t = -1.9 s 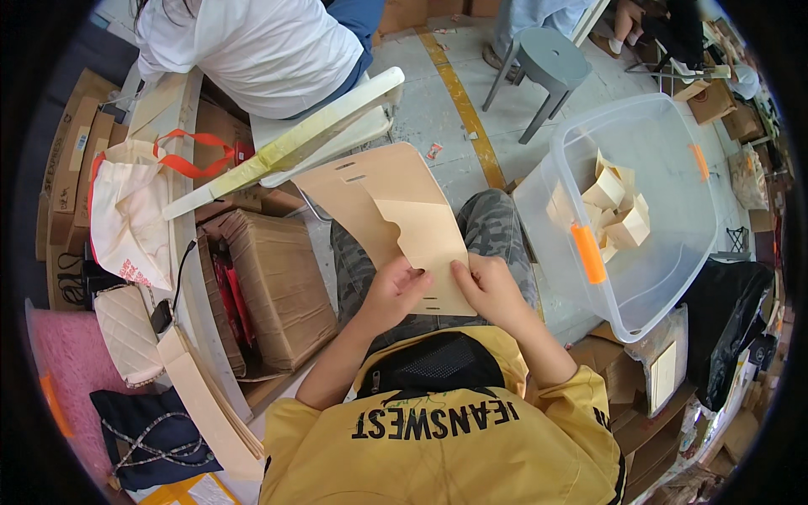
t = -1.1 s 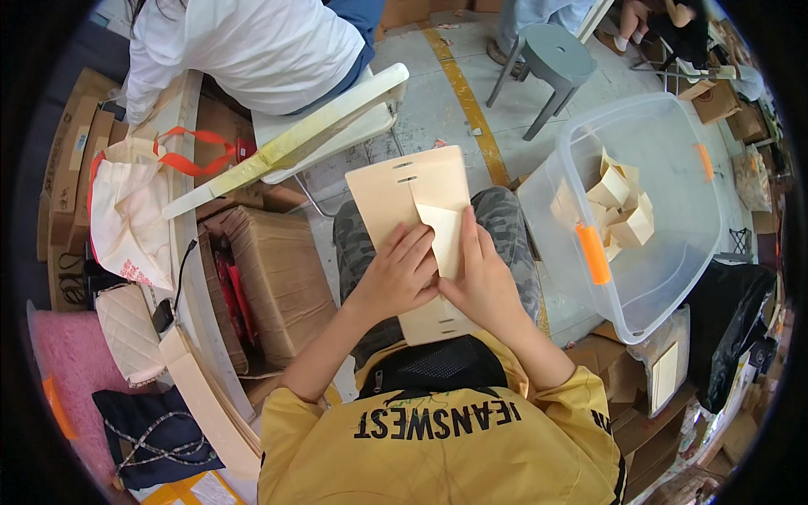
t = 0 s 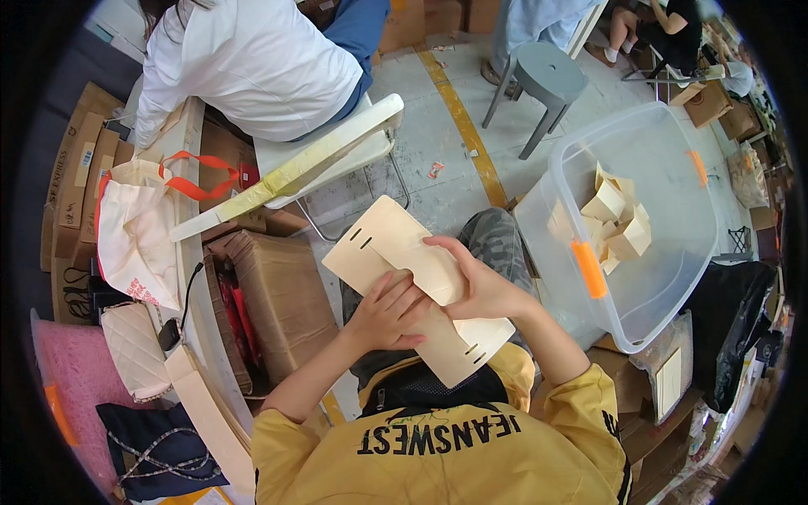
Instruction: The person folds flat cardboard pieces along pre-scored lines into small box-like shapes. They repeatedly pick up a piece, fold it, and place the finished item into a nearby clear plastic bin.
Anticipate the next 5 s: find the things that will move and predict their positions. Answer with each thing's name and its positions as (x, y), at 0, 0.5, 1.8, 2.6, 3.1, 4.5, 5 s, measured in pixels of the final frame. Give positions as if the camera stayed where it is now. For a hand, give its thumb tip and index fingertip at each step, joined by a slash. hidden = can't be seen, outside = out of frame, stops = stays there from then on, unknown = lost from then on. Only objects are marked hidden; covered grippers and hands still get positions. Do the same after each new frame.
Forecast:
tan die-cut cardboard piece: (418, 288) (422, 293) (422, 292) (393, 338) (395, 307) (376, 252) (377, 246)
left hand: (426, 337)/(427, 296) (428, 341)/(427, 304) (424, 341)/(433, 316) (437, 365)/(423, 362) (440, 336)/(422, 325) (401, 273)/(366, 240) (428, 301)/(375, 252)
right hand: (446, 310)/(426, 241) (450, 309)/(425, 255) (444, 310)/(422, 258) (432, 334)/(416, 303) (505, 341)/(509, 263) (433, 279)/(443, 285) (438, 278)/(449, 288)

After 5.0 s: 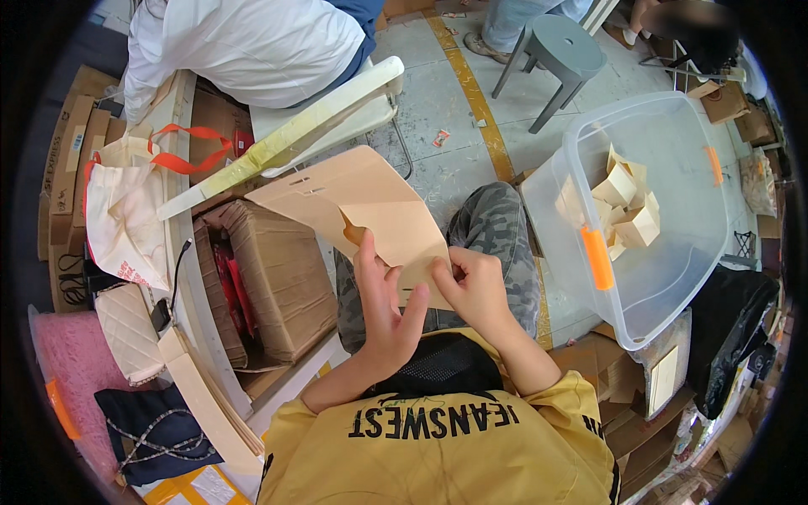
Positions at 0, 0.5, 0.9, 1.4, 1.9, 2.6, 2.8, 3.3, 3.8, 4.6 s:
tan die-cut cardboard piece: (370, 225) (382, 234) (385, 228) (412, 244) (378, 231) (399, 260) (402, 256) (403, 271) (403, 274) (412, 281)
left hand: (423, 288)/(367, 232) (427, 293)/(383, 241) (432, 282)/(385, 228) (333, 343)/(348, 317) (286, 263)/(303, 232) (322, 306)/(321, 287) (327, 298)/(327, 283) (366, 305)/(344, 271) (367, 299)/(354, 268) (343, 272)/(348, 270)
right hand: (436, 261)/(447, 272) (436, 261)/(447, 274) (441, 253)/(449, 264) (490, 225)/(487, 230) (518, 197)/(462, 187) (457, 280)/(430, 260) (444, 270)/(425, 252) (407, 270)/(397, 237) (387, 265)/(382, 228) (387, 247)/(396, 247)

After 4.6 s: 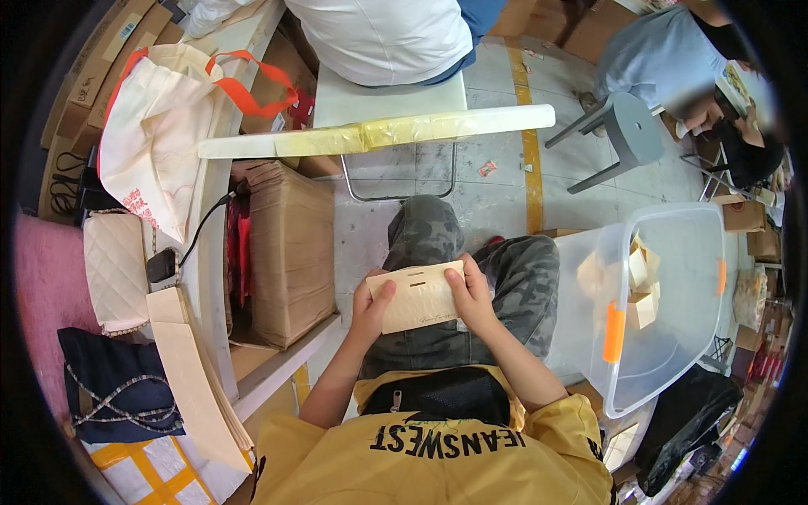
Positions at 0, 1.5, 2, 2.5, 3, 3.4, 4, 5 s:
tan die-cut cardboard piece: (418, 297) (662, 287) stops
tan die-cut cardboard piece: (193, 393) (193, 393) (191, 417) (288, 386) (428, 297) (481, 323) (450, 339) (457, 341)
left hand: (390, 283)/(393, 280) (363, 267)/(365, 256) (224, 390)/(190, 384) (319, 380)/(315, 364) (447, 332)/(452, 305) (519, 293)/(518, 263) (508, 273)/(517, 286) (490, 308)/(498, 302)
right hand: (444, 272)/(450, 274) (611, 339)/(611, 332) (459, 292)/(453, 285) (461, 282)/(457, 278) (502, 289)/(493, 285) (539, 299)/(539, 301) (527, 304)/(537, 316) (517, 312)/(532, 307)

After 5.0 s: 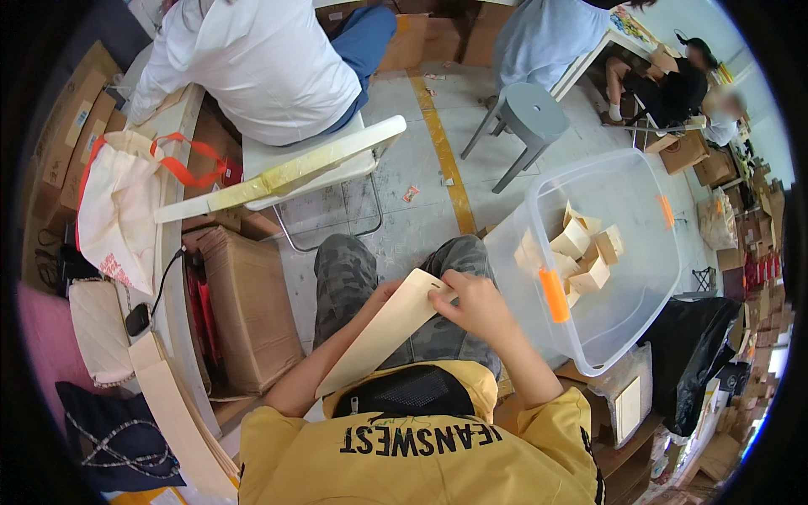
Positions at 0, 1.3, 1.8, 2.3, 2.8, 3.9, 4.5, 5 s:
tan die-cut cardboard piece: (384, 332) (384, 326) (408, 303) (450, 275) (451, 292) stops
left hand: (416, 303)/(424, 297) (415, 298)/(423, 291) (397, 265)/(408, 254) (410, 287)/(412, 280) (417, 308)/(419, 295) (392, 293)/(411, 287) (397, 286)/(407, 276) (391, 288)/(398, 280)
right hand: (433, 295)/(449, 289) (429, 292)/(448, 293) (475, 276)/(479, 283) (482, 277)/(504, 245) (423, 295)/(443, 255) (424, 295)/(450, 255) (419, 298)/(452, 258) (415, 292)/(450, 257)

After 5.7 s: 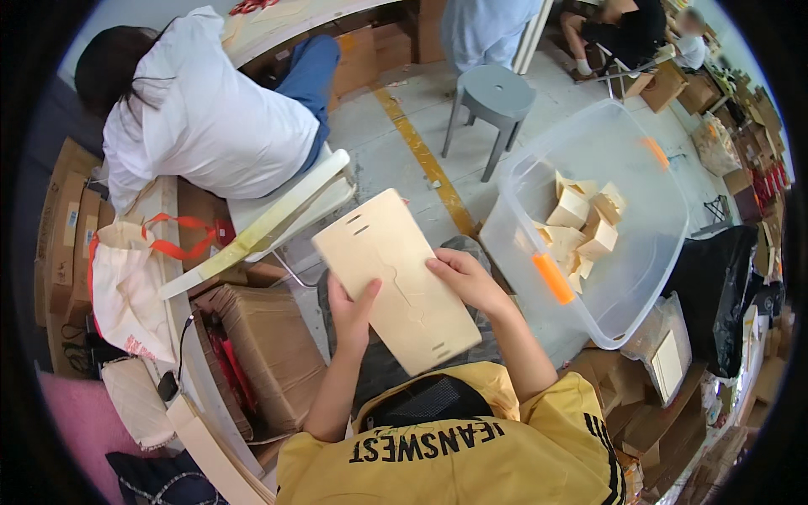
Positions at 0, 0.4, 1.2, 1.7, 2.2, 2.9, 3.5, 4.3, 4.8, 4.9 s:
tan die-cut cardboard piece: (396, 282) (387, 267) (381, 304) (351, 286) (359, 293) (379, 301) (395, 307) (395, 320) (386, 320) (386, 320)
left hand: (371, 284)/(352, 260) (394, 303)/(385, 274) (402, 325)/(395, 297) (340, 316)/(350, 273) (354, 341)/(367, 281) (386, 305)/(404, 285) (400, 346)/(404, 318) (408, 358)/(403, 323) (402, 360)/(398, 329) (403, 360)/(399, 329)
right hand: (426, 262)/(420, 270) (424, 284)/(409, 290) (407, 278)/(398, 258) (418, 308)/(425, 317) (416, 311)/(431, 322) (401, 320)/(415, 262) (408, 308)/(416, 259) (404, 324)/(386, 269) (404, 329)/(378, 276) (406, 331)/(377, 282)

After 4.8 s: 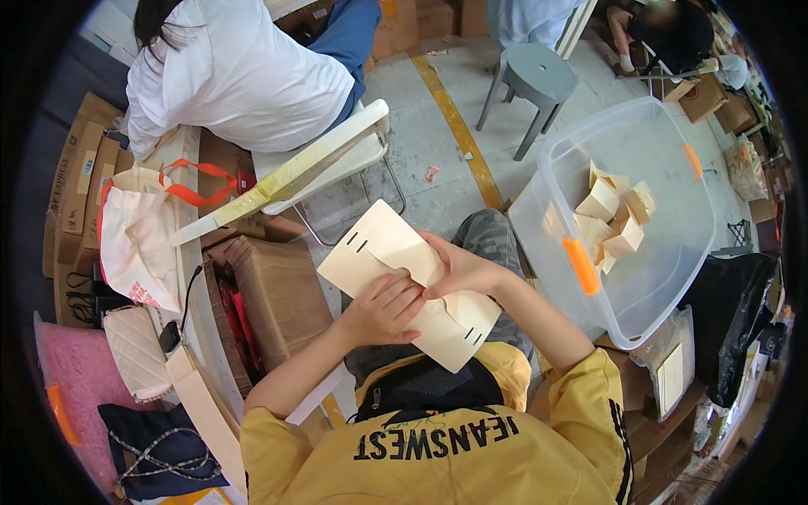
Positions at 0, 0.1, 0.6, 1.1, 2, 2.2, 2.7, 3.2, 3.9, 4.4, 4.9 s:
tan die-cut cardboard piece: (409, 285) (409, 285) (404, 292) (401, 310) (404, 277) (396, 265) (363, 259) (353, 263) (393, 276) (431, 264) (396, 273)
left hand: (419, 330)/(420, 296) (420, 330)/(420, 296) (422, 334)/(419, 307) (425, 348)/(417, 338) (436, 324)/(416, 290) (415, 304)/(391, 276) (379, 293)/(363, 259) (400, 317)/(355, 271) (416, 309)/(396, 281) (351, 360)/(308, 336) (327, 306)/(328, 290)
right hand: (428, 296)/(405, 238) (429, 299)/(404, 244) (429, 307)/(413, 240) (438, 330)/(432, 242) (450, 287)/(454, 290) (438, 285)/(440, 271) (420, 285)/(430, 294) (415, 285)/(429, 295) (435, 271)/(445, 224) (499, 260)/(493, 248) (448, 282)/(449, 266)

